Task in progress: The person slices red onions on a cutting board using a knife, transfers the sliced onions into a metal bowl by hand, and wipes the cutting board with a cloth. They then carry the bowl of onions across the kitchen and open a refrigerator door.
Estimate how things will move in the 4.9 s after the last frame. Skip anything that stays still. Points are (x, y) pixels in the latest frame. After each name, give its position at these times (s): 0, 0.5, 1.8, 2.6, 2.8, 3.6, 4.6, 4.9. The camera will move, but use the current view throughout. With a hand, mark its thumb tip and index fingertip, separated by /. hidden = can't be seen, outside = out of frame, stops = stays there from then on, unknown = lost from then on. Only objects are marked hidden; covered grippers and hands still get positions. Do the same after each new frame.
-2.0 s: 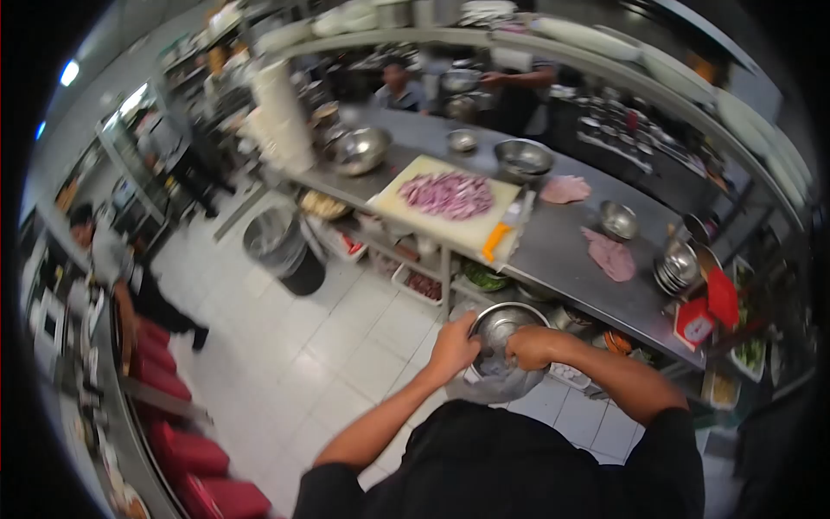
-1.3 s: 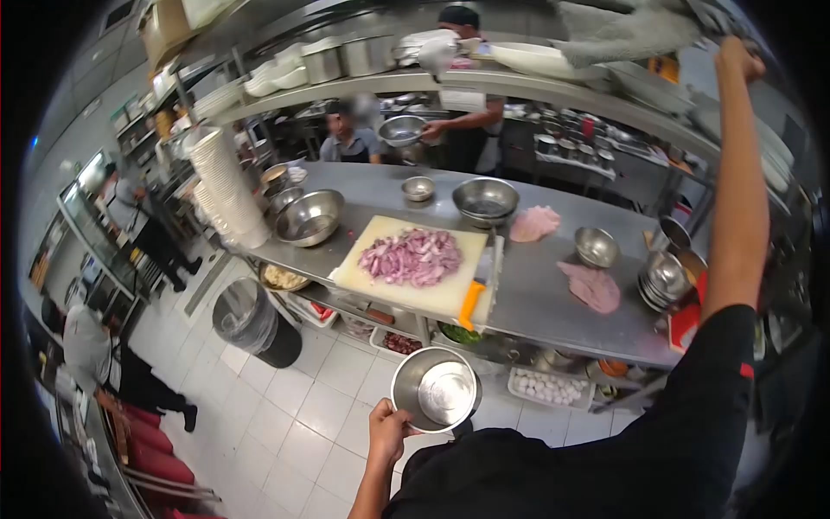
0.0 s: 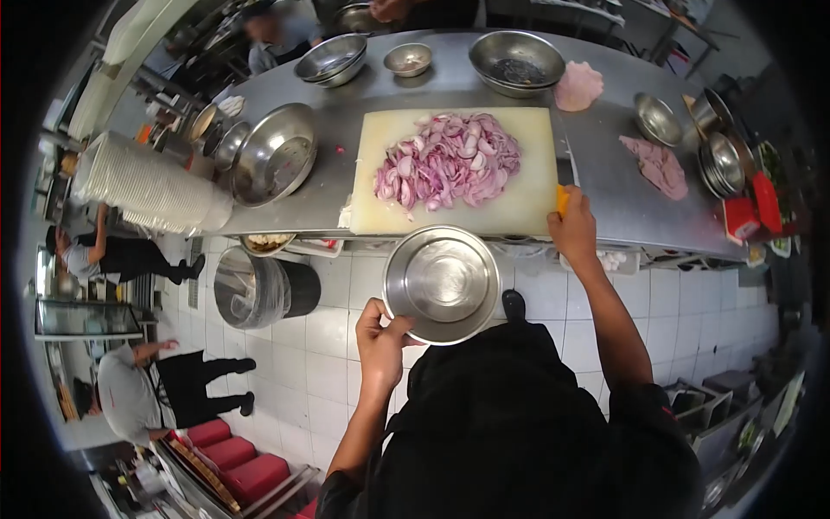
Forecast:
deep steel pot: (441, 284) (558, 199) (338, 245) (350, 196) (354, 190) (335, 224) (351, 186) (302, 253)
orange-handled knife: (564, 175) (608, 168) (508, 143) stops
sliced red onions: (447, 161) (447, 161) (444, 160) (409, 157) (425, 150) (430, 161) (343, 178) (343, 178)
left hand: (407, 317)/(399, 317) (531, 221)/(518, 225) (312, 272)/(305, 281) (325, 212)/(318, 220) (331, 207)/(324, 215) (307, 247)/(301, 257) (322, 203)/(313, 214) (278, 285)/(272, 292)
right hand: (556, 214)/(568, 189) (614, 202)/(618, 184) (412, 201)/(379, 194) (368, 139)/(357, 132) (363, 209)/(346, 203) (414, 188)/(390, 184) (346, 166)/(337, 156) (399, 218)/(391, 214)

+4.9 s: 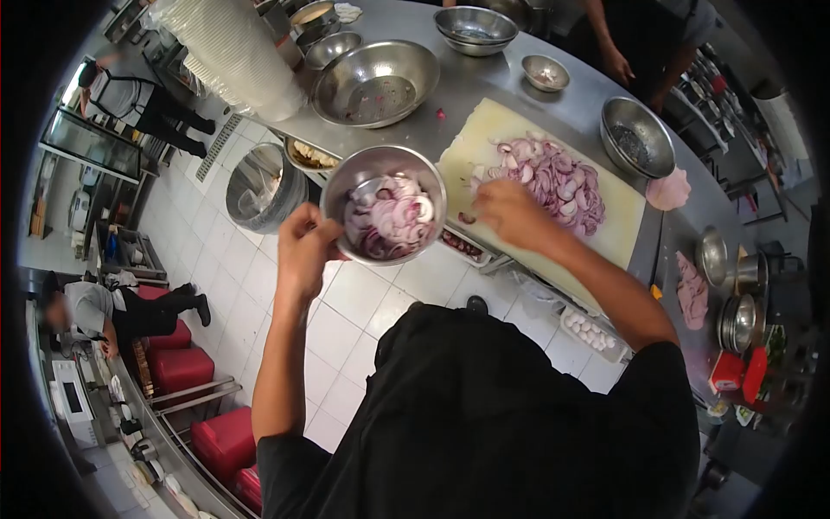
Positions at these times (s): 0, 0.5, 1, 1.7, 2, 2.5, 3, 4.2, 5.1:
deep steel pot: (384, 205) (391, 227) (460, 199) (474, 181) (472, 191) (471, 204) (484, 216) (478, 184) (503, 223)
sliced red onions: (549, 182) (548, 188) (553, 195) (539, 194) (562, 196) (550, 194) (550, 191) (557, 211) (546, 179)
left hand: (339, 223)/(329, 228) (345, 247)/(336, 255) (423, 203)/(410, 212) (441, 183)/(432, 188) (437, 195)/(424, 199) (433, 208)/(420, 211) (442, 223)/(433, 226) (438, 194)/(426, 199) (458, 234)/(449, 237)
right hand: (483, 219)/(478, 211) (483, 187)/(478, 166) (505, 178)/(497, 152) (494, 144)/(488, 127) (467, 174)/(472, 161) (552, 209)/(557, 153) (562, 189)/(553, 157) (521, 149)/(526, 144) (567, 228)/(565, 195)

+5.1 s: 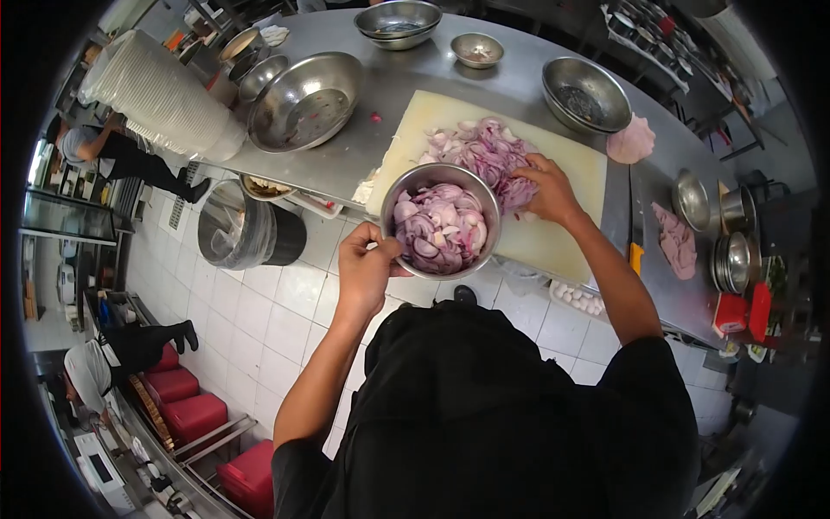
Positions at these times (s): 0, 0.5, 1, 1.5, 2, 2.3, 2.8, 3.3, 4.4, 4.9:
deep steel pot: (441, 221) (461, 201) (459, 178) (431, 190) (345, 245) (377, 210) (398, 183) (394, 186) (404, 182) (404, 182)
sliced red onions: (490, 161) (525, 160) (453, 186) (427, 198) (479, 177) (483, 176) (492, 166) (384, 180) (402, 182) (402, 182)
left hand: (398, 242)/(388, 248) (423, 216)/(410, 225) (426, 190)/(414, 198) (395, 211)/(379, 218) (314, 280)/(306, 288) (346, 242)/(338, 250) (374, 211)/(363, 220) (377, 206)/(365, 216) (368, 207)/(348, 205) (361, 210)/(342, 207)
right hand: (524, 205)/(515, 172) (532, 155)/(528, 137) (466, 190)/(455, 163) (433, 168)/(426, 162) (474, 196)/(463, 137) (483, 176)/(466, 143) (488, 137)/(478, 120) (393, 192)/(374, 166) (508, 180)/(524, 155) (507, 152)/(502, 147)

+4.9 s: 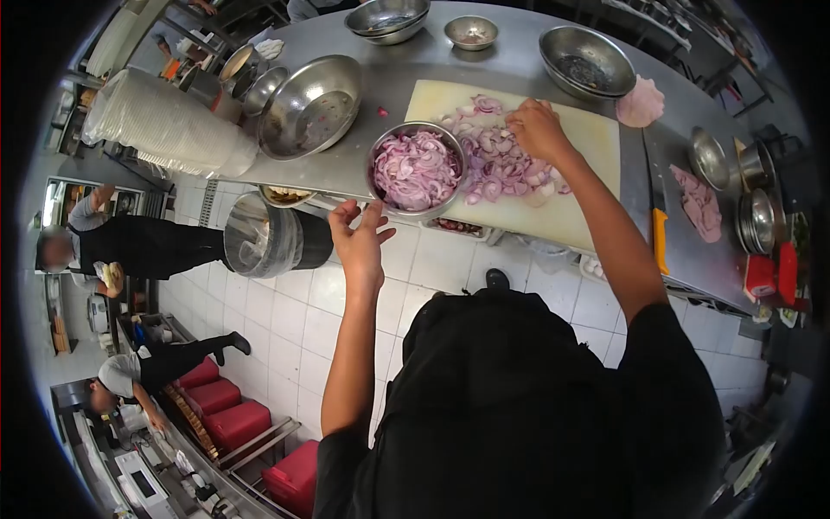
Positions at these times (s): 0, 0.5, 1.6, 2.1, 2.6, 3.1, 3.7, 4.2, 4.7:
sliced red onions: (415, 170) (415, 170) (415, 170) (412, 170) (413, 171) (422, 152) (406, 174) (409, 166) (399, 171)
left hand: (376, 203)/(358, 202) (350, 208)/(338, 210) (379, 191)/(368, 188) (385, 197)/(376, 198) (404, 173)/(385, 153) (382, 162)/(380, 151) (353, 164)/(351, 159) (369, 179)/(366, 173) (357, 186)/(355, 178)
right hand: (515, 129)/(509, 124) (504, 120)/(500, 123) (556, 227)/(587, 181) (513, 173)/(506, 133) (527, 126)/(523, 107) (433, 143)/(419, 114) (439, 122)/(444, 113) (451, 142)/(451, 138) (445, 145)/(445, 138)

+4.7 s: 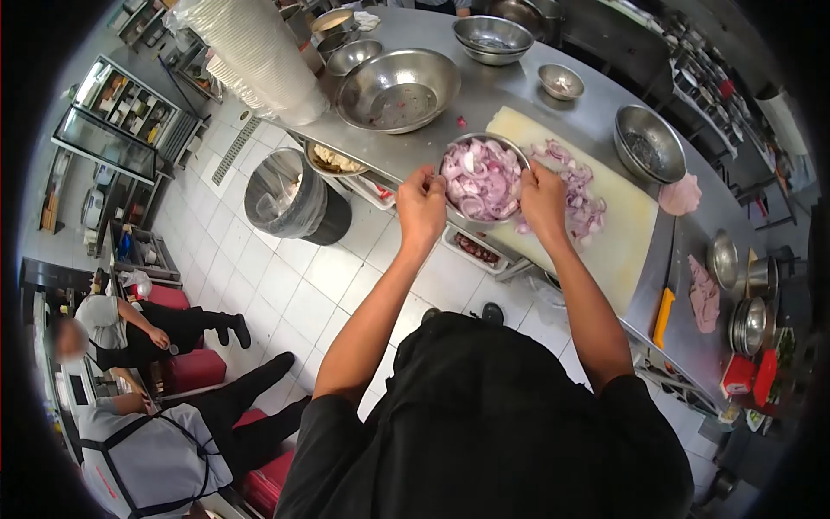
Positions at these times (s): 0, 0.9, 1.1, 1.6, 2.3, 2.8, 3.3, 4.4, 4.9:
deep steel pot: (484, 179) (479, 181) (472, 179) (472, 177) (495, 161) (507, 149) (520, 127) stops
sliced red onions: (482, 179) (478, 181) (472, 179) (473, 177) (496, 161) (506, 148) (521, 124) (519, 124) (530, 128)
left hand: (437, 177)/(436, 170) (439, 182)/(434, 173) (431, 183)/(429, 176) (434, 185)/(429, 177) (466, 172)/(451, 167) (477, 158)/(470, 165) (496, 129)/(488, 130) (596, 150)/(594, 152) (533, 92)/(530, 92)
right hand: (526, 172)/(525, 166) (528, 211)/(542, 192) (513, 226)/(527, 196) (517, 187)/(510, 172) (525, 153)/(518, 139) (554, 154)/(552, 142) (569, 182)/(564, 178) (585, 173)/(595, 152) (515, 119)/(533, 93)

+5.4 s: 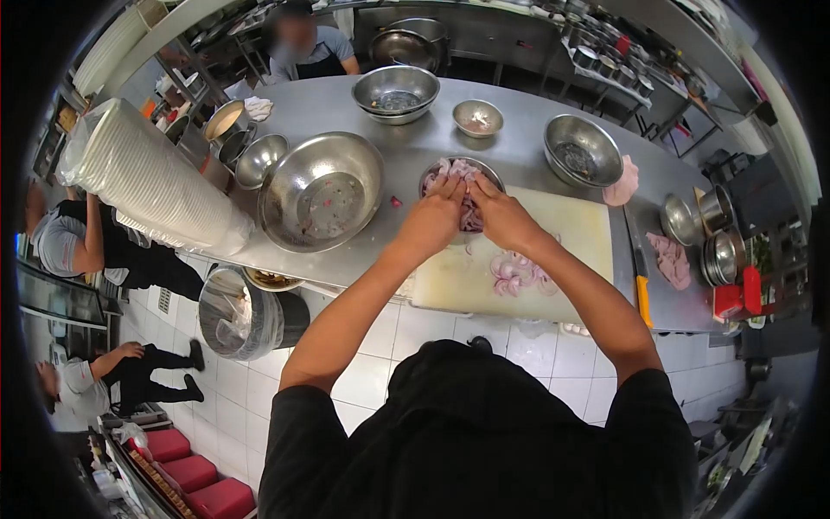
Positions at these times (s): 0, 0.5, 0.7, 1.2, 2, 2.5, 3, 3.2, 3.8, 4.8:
left hand: (459, 207)/(461, 181) (463, 208)/(466, 191) (467, 182)/(465, 173) (459, 210)/(465, 202) (508, 313)/(498, 271) (524, 246)/(517, 229) (524, 196)/(517, 191) (473, 189)/(458, 176) (451, 206)/(458, 191) (444, 175)/(449, 165)
right hand: (486, 219)/(472, 181) (487, 199)/(476, 192) (488, 174)/(482, 167) (494, 203)/(487, 198) (537, 311)/(573, 257) (524, 263)/(523, 220) (517, 203)/(519, 172) (468, 199)/(469, 160) (487, 213)/(470, 181) (474, 171)/(462, 164)

